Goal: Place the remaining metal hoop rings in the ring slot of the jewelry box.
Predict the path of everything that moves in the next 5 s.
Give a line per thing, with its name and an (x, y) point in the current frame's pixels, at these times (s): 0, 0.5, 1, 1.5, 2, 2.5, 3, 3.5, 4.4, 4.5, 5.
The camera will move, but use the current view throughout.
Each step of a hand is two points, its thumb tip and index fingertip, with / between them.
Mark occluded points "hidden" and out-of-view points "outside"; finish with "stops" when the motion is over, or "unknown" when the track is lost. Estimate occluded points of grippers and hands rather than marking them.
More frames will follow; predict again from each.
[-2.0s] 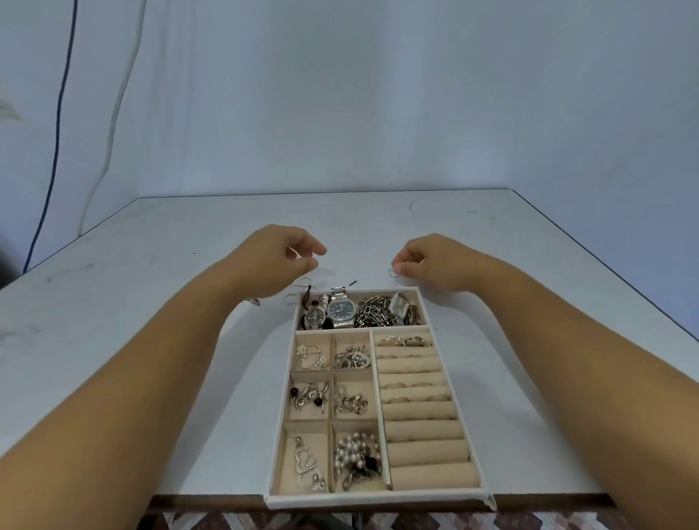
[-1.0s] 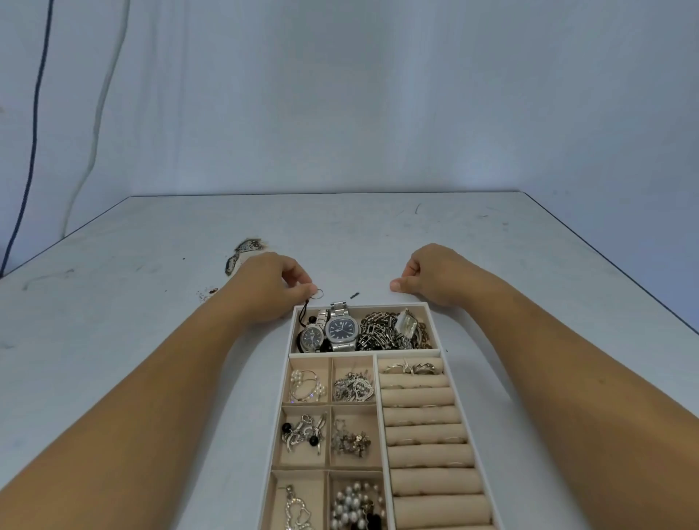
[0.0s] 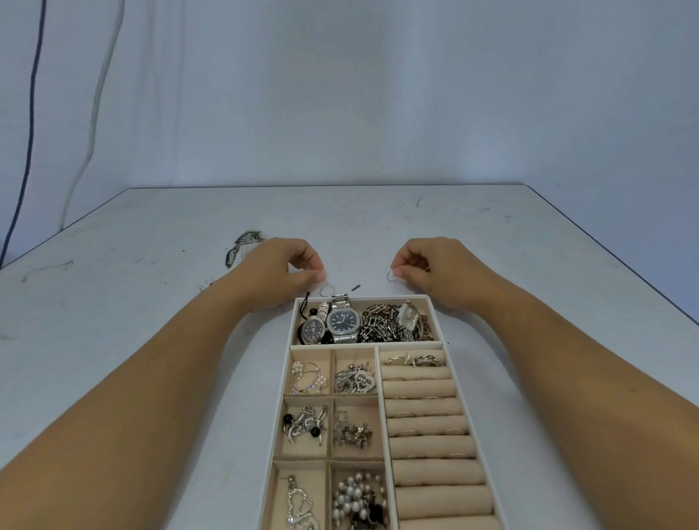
thin metal hoop ring: (393, 275) (394, 273) (394, 271) (406, 267) (460, 436) (452, 446) (452, 453) (460, 461) stops
thin metal hoop ring: (327, 290) (320, 274) (314, 259) (335, 274) (418, 451) (416, 456) (414, 483) (418, 492) stops
thin metal hoop ring: hidden hidden (303, 287) (303, 287) (303, 287) (303, 287) (303, 287) (303, 287) (314, 278) (331, 274) (343, 280)
left hand: (324, 275)/(321, 272) (334, 287)/(329, 283) (319, 257)/(314, 246) (342, 271)/(339, 272) (437, 481)/(437, 474) (435, 491)/(434, 485) (437, 525)/(427, 510) (372, 427)/(360, 392) (304, 292)/(312, 284) (314, 287)/(322, 278) (328, 261)/(338, 250)
right hand: (395, 269)/(393, 271) (397, 268)/(395, 270) (398, 265)/(395, 266) (412, 264)/(413, 267) (482, 468)/(484, 470) (472, 480)/(466, 472) (465, 470)/(459, 466) (427, 399)/(422, 394) (332, 272)/(315, 281) (348, 268)/(333, 277) (367, 265)/(377, 262)

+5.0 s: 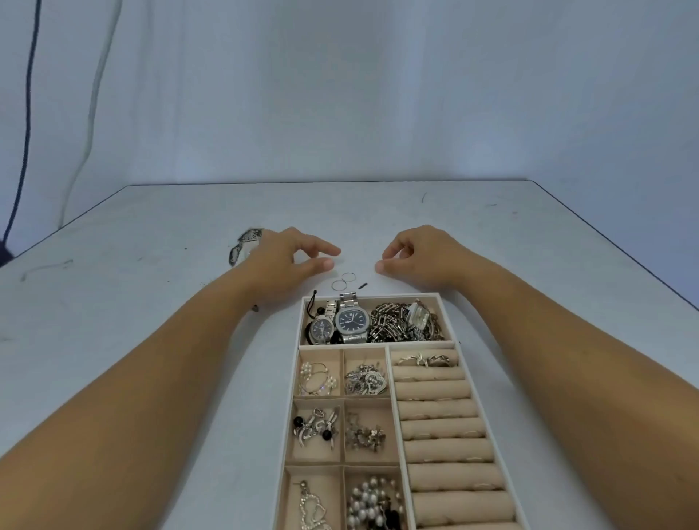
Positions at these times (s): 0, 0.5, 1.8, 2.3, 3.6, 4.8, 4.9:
thin metal hoop ring: (348, 276) (348, 276) (353, 276) (353, 276) (417, 282) (496, 527) (492, 523)
thin metal hoop ring: (339, 285) hidden (335, 278) (332, 273) (358, 258) outside outside
left hand: (336, 259)/(345, 248) (354, 276)/(359, 269) (341, 278)/(331, 275) (337, 276)/(328, 270) (360, 251)/(359, 254) outside outside
right hand: (375, 263)/(385, 260) (374, 273)/(384, 266) (348, 273)/(350, 267) (353, 275)/(351, 269) (410, 274)/(405, 270) (492, 522)/(491, 523) (492, 522)/(488, 518)

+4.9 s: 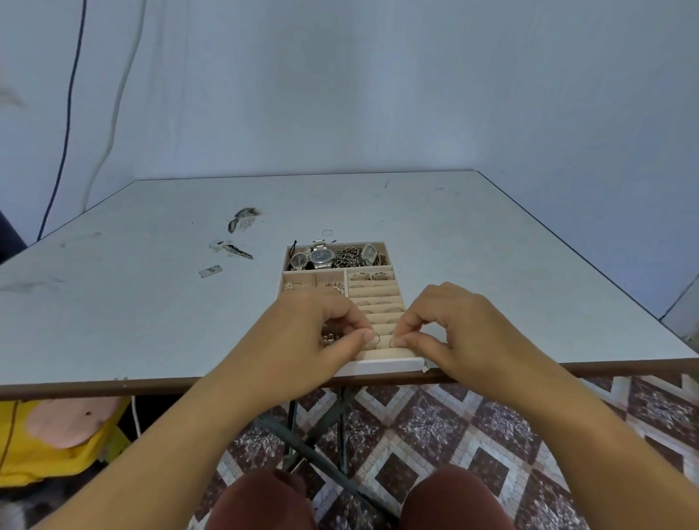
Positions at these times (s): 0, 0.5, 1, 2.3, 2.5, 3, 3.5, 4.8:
thin metal hoop ring: (372, 339) (373, 343) (370, 353) (368, 359) stops
thin metal hoop ring: (328, 232) (328, 232) (328, 232) (328, 232) (325, 234) (332, 229) (388, 306) hidden
left hand: (376, 332)/(373, 335) (375, 340)/(378, 334) (376, 344)/(372, 346) (317, 272)/(316, 262) (308, 263)/(306, 254) (311, 276)/(312, 264) (361, 322)/(360, 306) (308, 290)/(304, 275)
right hand: (394, 336)/(393, 336) (391, 336)/(391, 333) (399, 314)/(397, 307) (334, 231)/(336, 232) (320, 230)/(329, 229) (327, 226)/(335, 223) (383, 306)/(384, 304) (398, 293)/(403, 282)

